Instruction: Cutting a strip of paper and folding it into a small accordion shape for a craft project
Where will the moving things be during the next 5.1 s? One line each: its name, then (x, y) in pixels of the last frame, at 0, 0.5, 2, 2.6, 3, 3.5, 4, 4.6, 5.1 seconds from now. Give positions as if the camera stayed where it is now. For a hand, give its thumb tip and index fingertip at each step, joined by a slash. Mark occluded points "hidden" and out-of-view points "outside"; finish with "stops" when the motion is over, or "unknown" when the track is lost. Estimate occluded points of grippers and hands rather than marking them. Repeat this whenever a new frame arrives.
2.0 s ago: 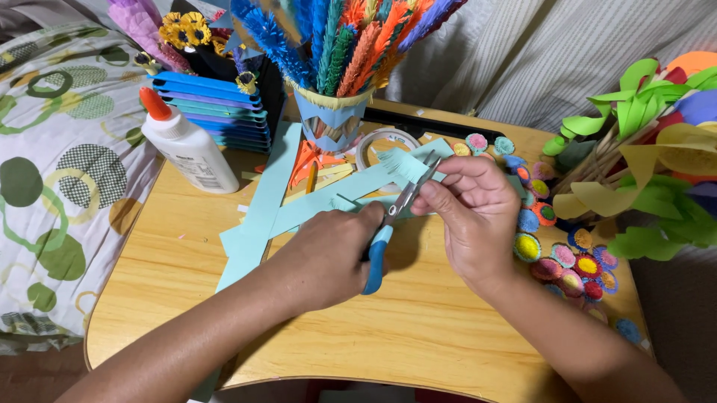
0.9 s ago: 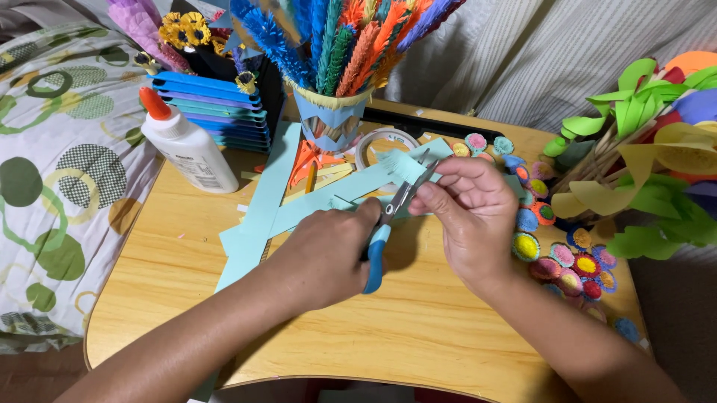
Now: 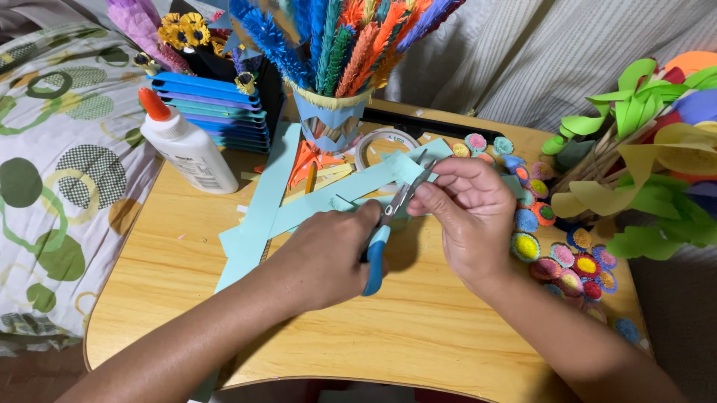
blue-handled scissors: (385, 218) (386, 219) (387, 217) (382, 211) (372, 219) stops
fringed light blue paper strip: (407, 169) (407, 170) (410, 168) (408, 165) (404, 180) (399, 183) stops
left hand: (364, 253)/(378, 229) (364, 256)/(382, 231) (364, 252)/(379, 228) (354, 247)/(373, 218) (339, 250)/(352, 226) (343, 259)/(357, 221) (334, 259)/(358, 219) stops
right hand: (421, 185)/(433, 169) (422, 185)/(434, 169) (424, 182)/(438, 166) (421, 182)/(437, 163) (421, 208)/(414, 176) (415, 204)/(408, 178) (413, 205)/(405, 177) stops

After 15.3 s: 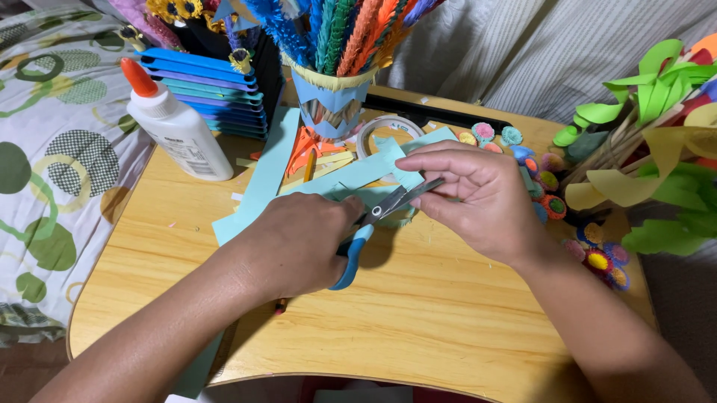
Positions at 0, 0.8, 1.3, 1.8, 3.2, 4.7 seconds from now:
left hand: (335, 256)/(352, 213) (317, 253)/(346, 216) stops
right hand: (414, 199)/(405, 164) (428, 172)/(426, 151) (436, 173)/(420, 165) (442, 170)/(413, 176) stops

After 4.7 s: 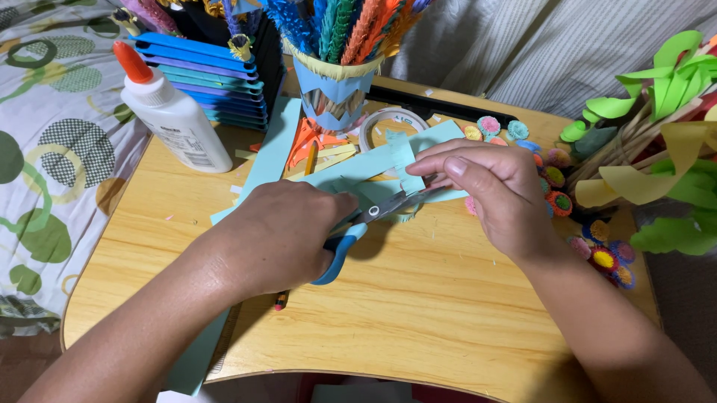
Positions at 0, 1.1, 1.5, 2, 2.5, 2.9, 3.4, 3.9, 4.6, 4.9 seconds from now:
blue-handled scissors: (365, 217) (366, 223) (375, 260) (379, 276) (384, 275) (397, 278) (403, 279) (386, 294) stops
fringed light blue paper strip: (407, 169) (412, 164) (412, 158) (414, 160) (412, 158) (411, 160) (411, 163) (406, 168) (390, 175) (381, 151)
left hand: (317, 249)/(345, 214) (310, 251)/(325, 193) (341, 283)/(335, 249) (341, 293)/(332, 268) (335, 273)/(351, 266) (356, 279)/(368, 283) (363, 281)/(395, 282) (375, 284)/(380, 288) (379, 207)/(381, 196) (360, 168)/(375, 177)
right hand: (452, 164)/(415, 171) (450, 153)/(421, 160) (436, 170)/(429, 144) (428, 171)/(429, 146) (444, 151)/(447, 137) (441, 152)/(443, 140) (439, 158)/(444, 144) (430, 168)/(435, 154) (436, 167)/(435, 157) (471, 134)/(474, 130)

